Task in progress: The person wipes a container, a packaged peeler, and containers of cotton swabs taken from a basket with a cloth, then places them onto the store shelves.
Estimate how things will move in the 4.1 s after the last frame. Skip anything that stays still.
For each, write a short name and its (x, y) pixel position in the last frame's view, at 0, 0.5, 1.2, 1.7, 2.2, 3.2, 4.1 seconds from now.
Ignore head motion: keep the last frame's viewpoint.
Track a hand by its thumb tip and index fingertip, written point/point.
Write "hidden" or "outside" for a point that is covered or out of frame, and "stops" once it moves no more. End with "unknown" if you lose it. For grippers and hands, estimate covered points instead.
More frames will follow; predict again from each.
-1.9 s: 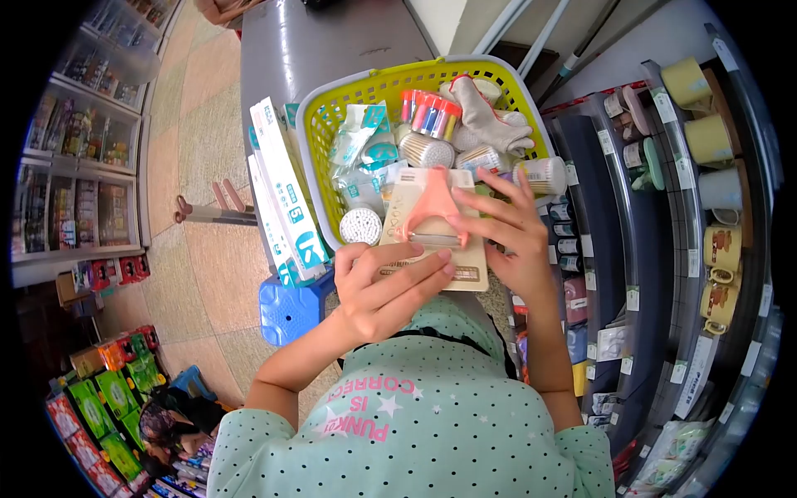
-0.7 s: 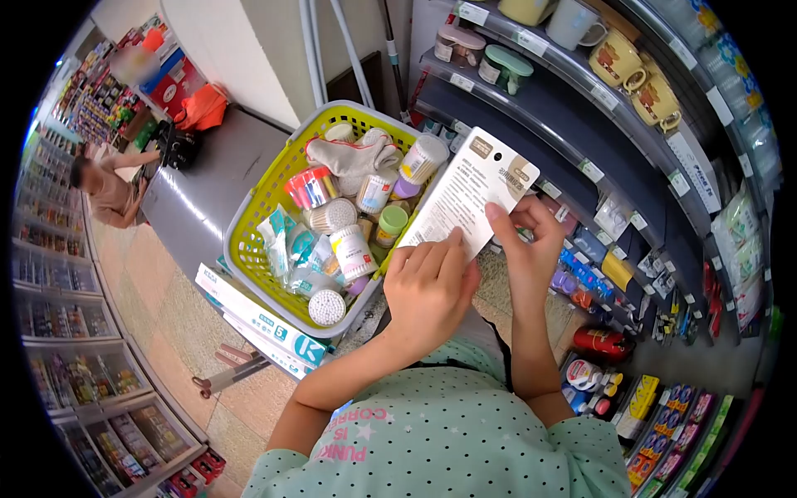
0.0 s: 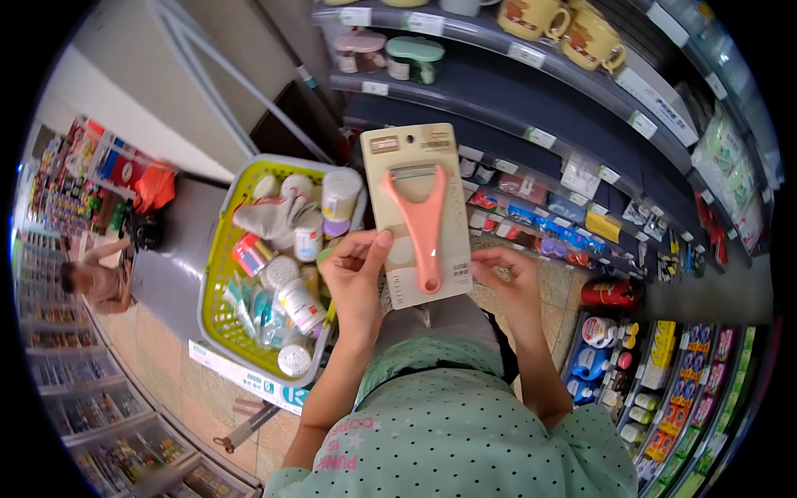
packaged pink peeler: (417, 215) (534, 211) (619, 247) (612, 220) (603, 203) (599, 194) (606, 192)
left hand: (384, 236)/(386, 236) (505, 212)/(508, 217) (608, 253)/(608, 250) (601, 254)/(595, 241) (593, 252)/(589, 239) (587, 252)/(582, 236) (586, 248)/(582, 235)
right hand: (468, 267)/(467, 258) (546, 281)/(539, 271) (620, 286)/(619, 284) (613, 246)/(612, 246) (607, 219)/(605, 223) (602, 204)/(604, 208) (604, 210)/(607, 202)

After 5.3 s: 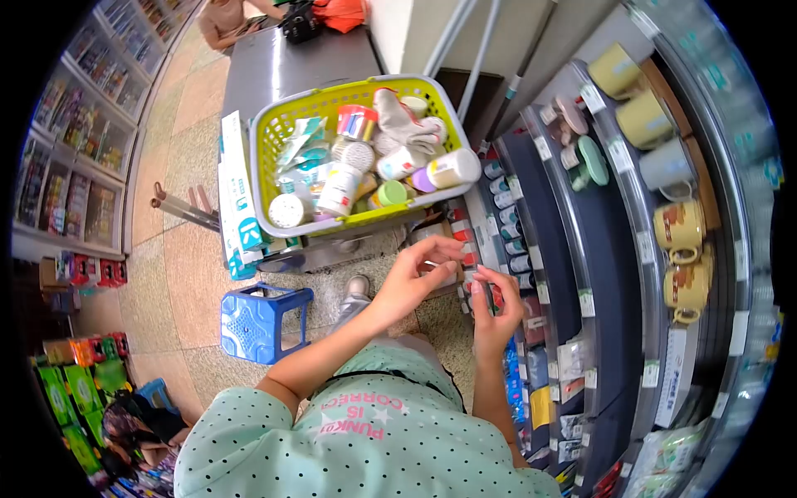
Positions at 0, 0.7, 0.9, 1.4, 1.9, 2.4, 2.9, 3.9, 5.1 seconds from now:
grey cloth with red trim: (406, 126) (406, 126) (406, 126) (406, 126) (389, 139) (394, 171) (414, 197) (393, 216) (381, 189)
clear cotton swab tub with white and red label: (340, 189) (340, 189) (340, 189) (340, 189) (340, 189) (340, 189) (340, 189) (330, 182) (365, 203)
left hand: (452, 269)/(461, 248) (335, 201)/(316, 175) (343, 211)/(316, 180) (344, 210)/(320, 184) (381, 184)/(354, 140) (379, 199)/(373, 161) (346, 214)/(320, 178) (338, 192)/(310, 152) (372, 223)/(345, 164)
right hand: (474, 284)/(479, 270) (377, 195)/(378, 176) (368, 191)/(368, 174) (418, 153)/(419, 125) (403, 153)/(403, 141) (408, 188)/(409, 141) (405, 207)/(419, 185) (399, 233)/(392, 213) (379, 209)/(363, 186)

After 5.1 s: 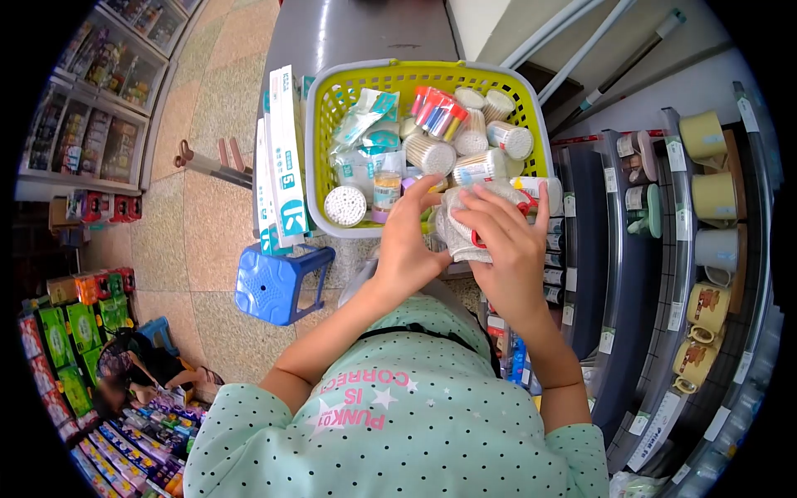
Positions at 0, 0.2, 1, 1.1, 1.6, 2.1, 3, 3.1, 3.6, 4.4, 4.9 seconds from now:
grey cloth with red trim: (473, 220) (469, 234) (490, 254) (501, 258) (497, 241) (491, 237) (549, 249) (534, 249) (535, 285) (509, 267) (520, 247)
clear cotton swab tub with white and red label: (443, 222) (436, 226) (455, 225) (456, 224) (454, 224) (452, 222) (473, 251) (479, 257) (478, 228) (476, 225) (454, 225)
left hand: (449, 247)/(434, 177) (451, 242)/(435, 180) (455, 247)/(434, 187) (453, 246)/(435, 186) (452, 249)/(431, 191) (444, 246)/(433, 194) (470, 278)/(467, 224) (481, 282)/(479, 225) (477, 248)/(468, 203) (462, 250)/(452, 205) (437, 243)/(448, 200)
right hand: (467, 244)/(460, 219) (462, 254)/(451, 245) (487, 278)/(469, 268) (499, 272)/(484, 260) (499, 264)/(478, 249) (478, 257)/(465, 240) (541, 257)/(544, 235) (518, 261)/(530, 241) (532, 297)/(530, 281) (503, 285)/(495, 270) (516, 257)/(508, 242)

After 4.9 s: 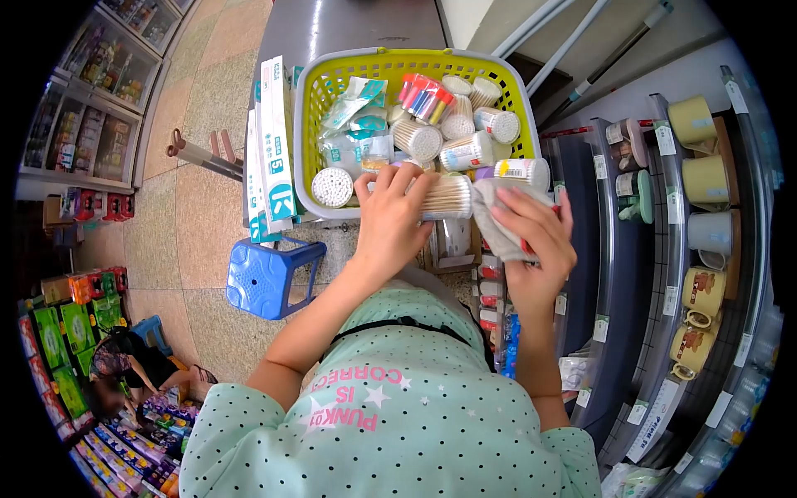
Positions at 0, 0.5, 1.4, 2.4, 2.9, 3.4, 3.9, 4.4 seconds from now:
grey cloth with red trim: (506, 218) (471, 214) (459, 233) (478, 217) (498, 228) (492, 217) (498, 205) (518, 224)
clear cotton swab tub with white and red label: (438, 197) (433, 197) (434, 188) (439, 194) (452, 165) (454, 182) (452, 194) (462, 195)
left hand: (423, 223)/(433, 177) (415, 219)/(416, 178) (409, 215)/(414, 175) (428, 228)/(414, 191) (428, 181)/(425, 172) (426, 179)/(435, 165) (456, 202)/(449, 171) (441, 190)/(447, 177)
right hand: (502, 230)/(493, 212) (462, 235)/(441, 216) (468, 251)/(445, 242) (474, 247)/(445, 236) (499, 245)/(489, 228) (490, 236)/(481, 216) (498, 226)/(486, 202) (512, 236)/(507, 223)

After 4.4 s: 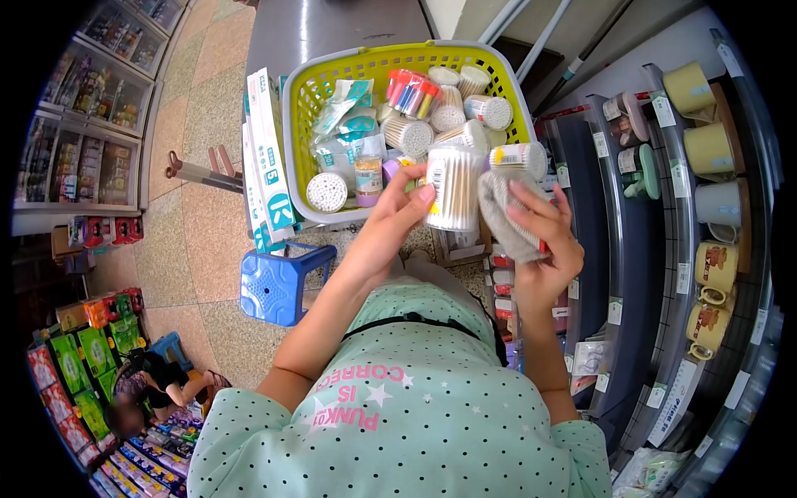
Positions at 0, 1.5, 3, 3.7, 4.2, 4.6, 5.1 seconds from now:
grey cloth with red trim: (511, 213) (476, 208) (478, 221) (468, 210) (498, 204) (455, 156) (418, 149)
clear cotton swab tub with white and red label: (453, 188) (437, 205) (420, 174) (420, 197) (416, 191) (391, 186) (432, 192)
left hand: (429, 185)/(437, 171) (435, 194)/(445, 187) (393, 159)/(421, 163) (435, 214)/(432, 160) (420, 220)/(401, 164) (377, 186)/(381, 155) (397, 174)/(434, 165)
right hand: (505, 226)/(498, 213) (490, 236)/(459, 210) (487, 244)/(455, 230) (472, 234)/(440, 208) (515, 228)/(480, 208) (429, 192)/(407, 153) (439, 221)/(475, 152)

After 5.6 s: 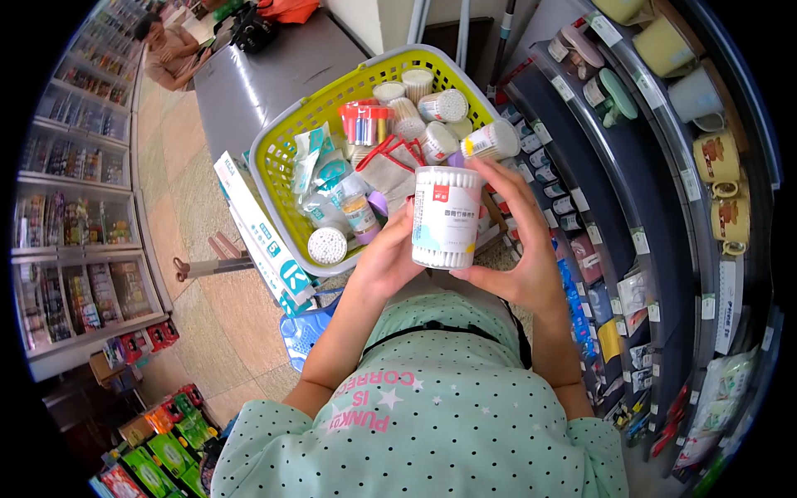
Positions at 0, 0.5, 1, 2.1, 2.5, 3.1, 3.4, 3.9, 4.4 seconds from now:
clear cotton swab tub with white and red label: (446, 218) (497, 221) (512, 260) (516, 285) (520, 271) (645, 226) (659, 219) (656, 215) (663, 215)
left hand: (409, 203)/(447, 186) (492, 250)/(487, 190) (498, 290)/(509, 232) (499, 303)/(523, 259) (505, 294)/(525, 247) (551, 257)/(566, 205) (591, 247)/(594, 210) (605, 218)/(596, 196) (601, 213)/(596, 197)
right hand: (456, 271)/(476, 165) (493, 263)/(529, 193) (511, 287)/(564, 235) (501, 305)/(546, 270) (502, 295)/(547, 256) (644, 227)/(654, 224) (656, 217)/(667, 217) (652, 213)/(667, 216) (659, 220)/(678, 227)

